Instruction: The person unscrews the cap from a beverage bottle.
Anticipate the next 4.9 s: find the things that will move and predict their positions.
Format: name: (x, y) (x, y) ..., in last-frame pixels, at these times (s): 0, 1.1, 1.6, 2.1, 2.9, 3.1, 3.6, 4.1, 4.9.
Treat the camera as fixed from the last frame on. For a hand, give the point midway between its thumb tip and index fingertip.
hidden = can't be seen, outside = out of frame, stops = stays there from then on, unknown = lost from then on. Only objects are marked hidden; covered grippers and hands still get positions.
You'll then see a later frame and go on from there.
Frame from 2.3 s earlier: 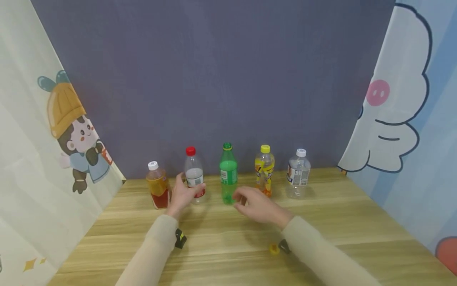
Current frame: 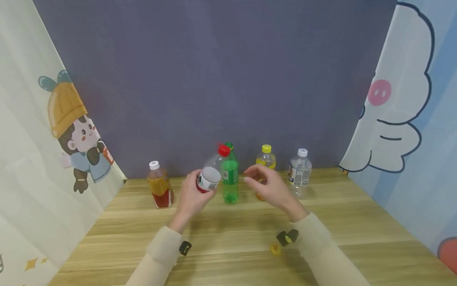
clear water bottle with red and white label: (210, 176) (224, 188) (226, 190) (226, 190) (228, 195) stops
red bottle cap: (224, 150) (250, 173) (255, 178) (255, 179) stops
left hand: (210, 182) (222, 193) (225, 194) (225, 195) (228, 200) stops
right hand: (247, 178) (253, 172) (259, 180) stops

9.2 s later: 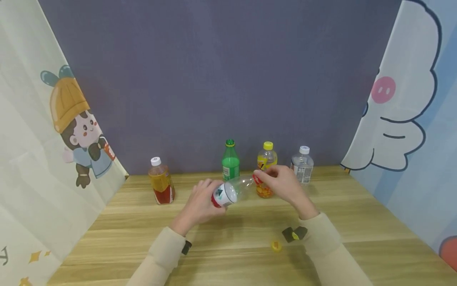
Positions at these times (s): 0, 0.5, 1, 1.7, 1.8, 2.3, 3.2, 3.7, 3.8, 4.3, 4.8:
clear water bottle with red and white label: (226, 193) (225, 193) (225, 193) (225, 193) (225, 193) (224, 193) (218, 184) (211, 179) (210, 178) (205, 173) (202, 172)
red bottle cap: (257, 178) (257, 176) (256, 176) (256, 178) (256, 178) (258, 174) (260, 184) (257, 193) (256, 195) (253, 212) (253, 225)
left hand: (227, 199) (226, 199) (226, 198) (226, 199) (226, 199) (225, 198) (218, 189) (213, 183) (213, 182) (207, 177) (205, 176)
right hand: (261, 176) (259, 178) (258, 176) (259, 177) (259, 177) (258, 176) (259, 187) (257, 197) (256, 199) (253, 218) (253, 232)

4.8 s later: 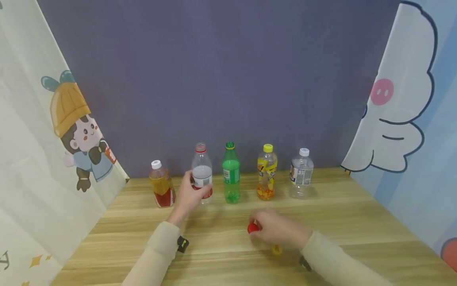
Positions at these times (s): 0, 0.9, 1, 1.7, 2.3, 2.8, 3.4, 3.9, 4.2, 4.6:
red bottle cap: (253, 228) (255, 244) (255, 244) (255, 246) stops
left hand: (205, 179) (204, 179) (203, 179) (205, 179) (205, 182) (206, 187) (197, 202) (173, 192) (160, 186) (156, 184)
right hand: (253, 235) (257, 254) (257, 254) (257, 255) (256, 255) (254, 253) (248, 247) (241, 237) (236, 230) (232, 226)

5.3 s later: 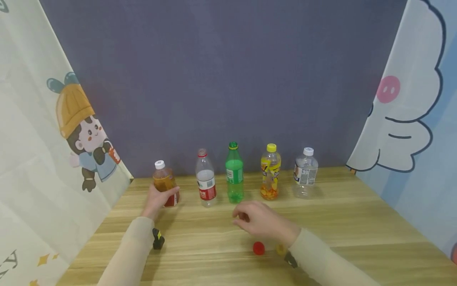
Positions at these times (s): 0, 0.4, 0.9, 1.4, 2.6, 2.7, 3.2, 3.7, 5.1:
amber tea bottle with white cap: (165, 184) (165, 185) (166, 186) (173, 189) (195, 192) (196, 191) (206, 192) (213, 194) (223, 194)
left hand: (169, 186) (168, 189) (169, 190) (175, 193) (194, 196) (196, 195) (206, 197) (210, 198) (220, 198)
right hand: (235, 224) (238, 222) (236, 211) (239, 201) (232, 175) (231, 174) (230, 174) (234, 178) (246, 183)

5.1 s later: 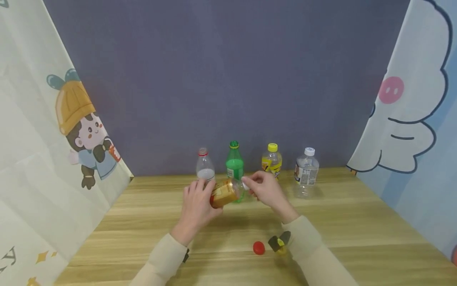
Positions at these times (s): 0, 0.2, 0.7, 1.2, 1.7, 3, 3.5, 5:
left hand: (220, 197) (220, 199) (220, 197) (220, 199) (222, 202) stops

